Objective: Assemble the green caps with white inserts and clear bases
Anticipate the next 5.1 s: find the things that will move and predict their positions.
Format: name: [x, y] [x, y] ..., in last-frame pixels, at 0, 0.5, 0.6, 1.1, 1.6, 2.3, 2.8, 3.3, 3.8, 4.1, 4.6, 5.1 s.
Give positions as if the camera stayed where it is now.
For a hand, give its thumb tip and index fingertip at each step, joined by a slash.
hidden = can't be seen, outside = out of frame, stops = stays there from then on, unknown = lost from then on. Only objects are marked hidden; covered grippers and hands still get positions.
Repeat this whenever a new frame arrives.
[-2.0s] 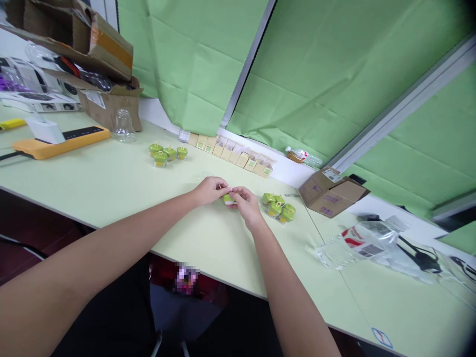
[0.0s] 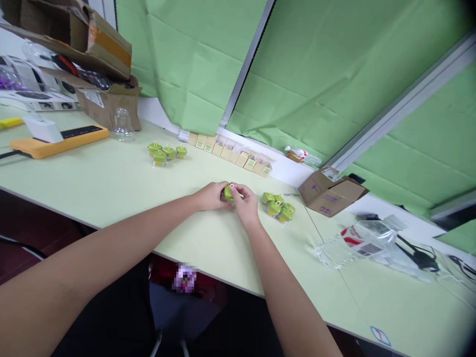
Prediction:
green cap: [228, 192] [226, 193] [227, 193] [227, 194] [254, 200] [259, 200] [264, 200] stops
clear plastic base: [223, 196] [221, 195] [221, 195] [226, 201] hidden hidden [262, 207] stops
green cap: [159, 156] [159, 156] [159, 156] [159, 156] [159, 156] [159, 155] [225, 196] [242, 191] [235, 193] [234, 193] [230, 195] [225, 188]
clear plastic base: [159, 163] [159, 163] [159, 163] [159, 163] [159, 163] [194, 183] [221, 198] [210, 180] [202, 178] stops
left hand: [232, 207]/[233, 192] [233, 203]/[228, 197] [232, 204]/[228, 197] [231, 202]/[232, 196] [218, 182]/[219, 178] [185, 168]/[185, 158] [229, 207]/[234, 191] [211, 186]/[211, 175] [226, 198]/[241, 191] [228, 198]/[243, 195] [230, 202]/[246, 193] [230, 199]/[232, 187]
right hand: [232, 187]/[230, 187] [230, 190]/[229, 191] [231, 190]/[230, 193] [230, 192]/[229, 194] [259, 195]/[257, 197] [251, 191]/[247, 186] [229, 193]/[227, 193] [244, 183]/[246, 189] [229, 191]/[229, 192] [228, 193]/[229, 194] [231, 196]/[229, 196] [236, 192]/[232, 192]

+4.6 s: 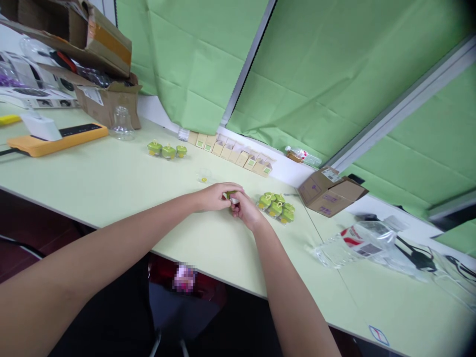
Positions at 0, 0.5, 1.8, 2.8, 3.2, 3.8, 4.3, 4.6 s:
green cap: [231, 195] [226, 188] [220, 181] [234, 192] [233, 189] [222, 177] [230, 184] [231, 189]
white insert: [234, 201] [236, 198] [227, 196] hidden hidden [226, 196] stops
left hand: [230, 203]/[247, 193] [231, 199]/[233, 187] [225, 189]/[226, 178] [233, 196]/[244, 189] [235, 196]/[244, 185] [226, 185]/[229, 173] [229, 192]/[237, 183] [228, 194]/[240, 186]

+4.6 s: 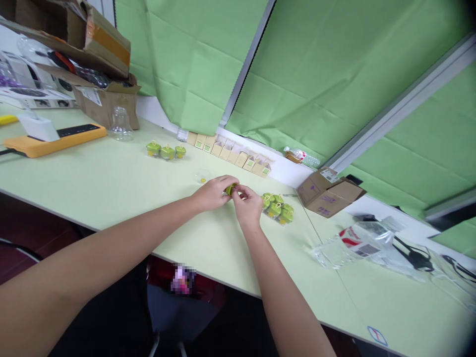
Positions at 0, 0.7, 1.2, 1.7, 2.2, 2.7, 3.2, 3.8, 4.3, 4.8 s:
green cap: [230, 189] [231, 192] [229, 189] [230, 192] [235, 189] [239, 185] [236, 189] [229, 177] [221, 173] [225, 181]
white insert: [225, 197] [225, 197] [225, 197] [225, 197] [225, 197] [225, 197] [225, 197] [225, 197] [230, 191] [232, 186]
left hand: [227, 195]/[239, 187] [226, 196]/[240, 190] [227, 193]/[238, 186] [227, 196]/[239, 190] [233, 195]/[242, 185] [232, 190]/[239, 176] [234, 188]/[233, 186] [229, 176]/[228, 178] [219, 171]/[218, 174] [227, 177]/[224, 180]
right hand: [235, 189]/[233, 188] [234, 193]/[229, 193] [233, 191]/[230, 185] [233, 192]/[228, 189] [236, 186]/[240, 185] [238, 185]/[239, 184] [235, 188]/[237, 186] [236, 185]/[237, 182] [226, 196]/[232, 185] [229, 192]/[236, 184]

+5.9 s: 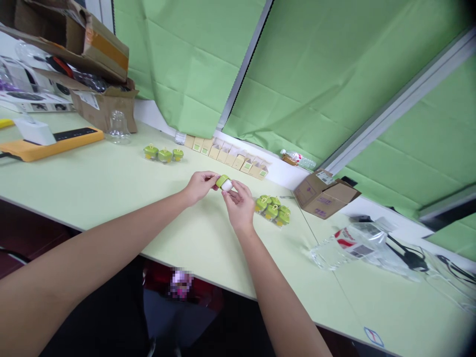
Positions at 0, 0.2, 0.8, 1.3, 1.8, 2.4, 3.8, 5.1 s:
right hand: [224, 192]/[231, 181] [225, 192]/[232, 179] [225, 192]/[228, 182] [226, 190]/[236, 178] [229, 189]/[229, 185] [231, 189]/[231, 185] [231, 190]/[234, 187] [232, 190]/[231, 192]

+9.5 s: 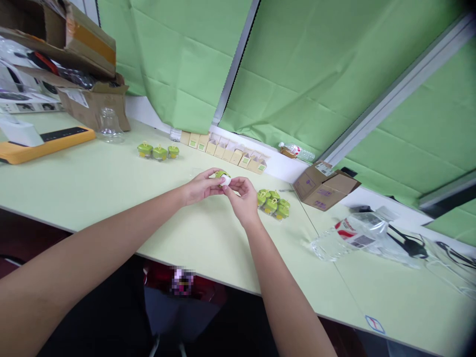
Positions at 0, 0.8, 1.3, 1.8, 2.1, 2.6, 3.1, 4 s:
right hand: [225, 186]/[232, 182] [231, 185]/[230, 186] [232, 184]/[232, 185] [235, 182]/[235, 184] [235, 183]/[236, 184] [234, 184]/[234, 185] [233, 183]/[233, 184] [228, 184]/[230, 185]

